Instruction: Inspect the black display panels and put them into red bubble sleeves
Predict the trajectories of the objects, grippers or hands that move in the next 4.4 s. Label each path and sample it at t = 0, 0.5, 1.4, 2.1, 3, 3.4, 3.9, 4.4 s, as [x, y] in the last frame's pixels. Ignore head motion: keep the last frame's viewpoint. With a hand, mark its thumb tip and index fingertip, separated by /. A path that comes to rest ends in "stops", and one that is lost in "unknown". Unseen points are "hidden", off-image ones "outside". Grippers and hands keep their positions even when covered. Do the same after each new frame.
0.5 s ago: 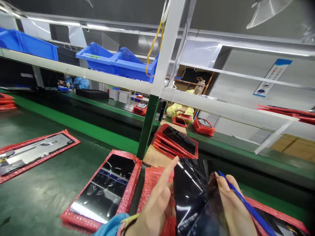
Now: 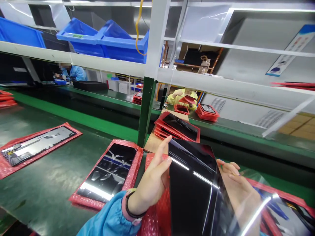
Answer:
blue pen: [268, 202] [253, 191] [197, 186] [226, 199] outside outside outside outside
black display panel: [196, 191] [200, 196] [171, 215] [170, 217] [110, 172] [117, 177] stops
red bubble sleeve: [155, 206] [155, 206] [170, 217] [174, 219] [111, 176] [118, 179] stops
black display panel: hidden hidden hidden hidden [179, 218] [179, 218] [179, 216] [178, 208]
left hand: [170, 156]/[171, 137] [173, 154]/[172, 137] [149, 191]/[147, 189] [150, 182]/[148, 167] [110, 159]/[110, 152] [148, 191]/[152, 181] [156, 200]/[158, 187] [179, 199]/[178, 190]
right hand: [230, 173]/[240, 172] [222, 169]/[228, 160] [185, 177]/[189, 167] [212, 180]/[210, 173] [242, 201]/[222, 193] [200, 222]/outside [201, 217]/[211, 235] [210, 224]/[213, 229]

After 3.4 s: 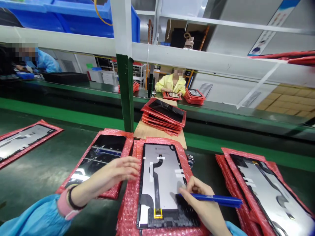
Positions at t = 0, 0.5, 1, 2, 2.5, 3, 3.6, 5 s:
blue pen: [214, 199] [213, 195] [216, 196] [242, 165] [236, 178] [242, 185] [198, 174] hidden
black display panel: [165, 187] [165, 186] [164, 180] [181, 148] [184, 146] [189, 151] [163, 132] [160, 153]
left hand: [133, 169]/[138, 161] [140, 176]/[142, 165] [161, 170]/[161, 164] [156, 146]/[176, 143] [184, 177]/[189, 179] [148, 125]/[147, 128] [125, 119]/[126, 120] [126, 123]/[125, 128]
right hand: [180, 186]/[190, 198] [181, 182]/[190, 193] [188, 185]/[191, 189] [231, 150]/[206, 143] [213, 164]/[199, 144] [222, 171]/[214, 160] [178, 170]/[183, 142] unknown

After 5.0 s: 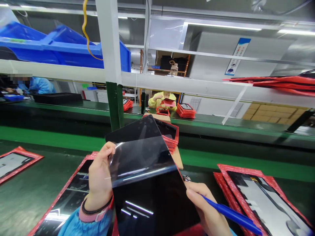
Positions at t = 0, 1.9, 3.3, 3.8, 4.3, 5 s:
black display panel: [150, 180] hidden hidden hidden [137, 206] [154, 220]

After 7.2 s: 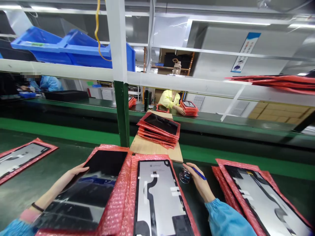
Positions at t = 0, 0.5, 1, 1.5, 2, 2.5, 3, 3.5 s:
blue pen: [198, 173] [200, 175] [213, 203] [202, 206] [200, 201] [227, 197] [215, 173] hidden
black display panel: hidden [92, 181] [94, 177] [92, 175] stops
red bubble sleeve: hidden [93, 185] [95, 181] [92, 177] stops
black display panel: [160, 200] [160, 200] [160, 200] [160, 200] [160, 202] [159, 183] [164, 140] [173, 158]
right hand: [188, 168]/[187, 165] [190, 167]/[191, 165] [199, 183]/[186, 188] [174, 203]/[188, 214] [179, 192]/[187, 205] [207, 178]/[198, 176] [208, 159]/[188, 150] unknown

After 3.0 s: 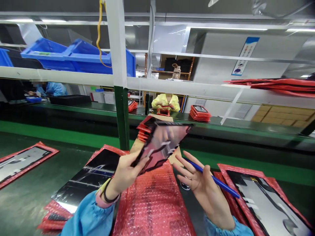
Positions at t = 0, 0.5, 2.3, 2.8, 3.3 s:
blue pen: [214, 179] hidden hidden hidden [199, 197]
black display panel: [162, 144] [172, 163] [167, 165] [160, 168] [151, 170]
left hand: [148, 158]/[152, 151] [157, 175]/[169, 172] [129, 141]/[130, 138] [123, 143]/[124, 138] [121, 141]/[122, 139]

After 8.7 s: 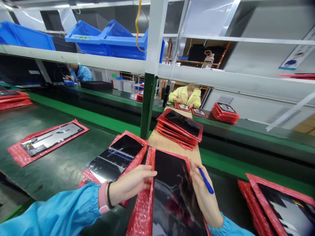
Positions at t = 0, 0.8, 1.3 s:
blue pen: [206, 180] [227, 195] [215, 198]
black display panel: [176, 195] [110, 158] [114, 162]
red bubble sleeve: [175, 193] [109, 163] [113, 167]
left hand: [160, 175]/[155, 172] [111, 146]/[116, 141] [116, 150]/[117, 140]
right hand: [193, 170]/[196, 165] [216, 183]/[218, 176] [210, 187]/[206, 177]

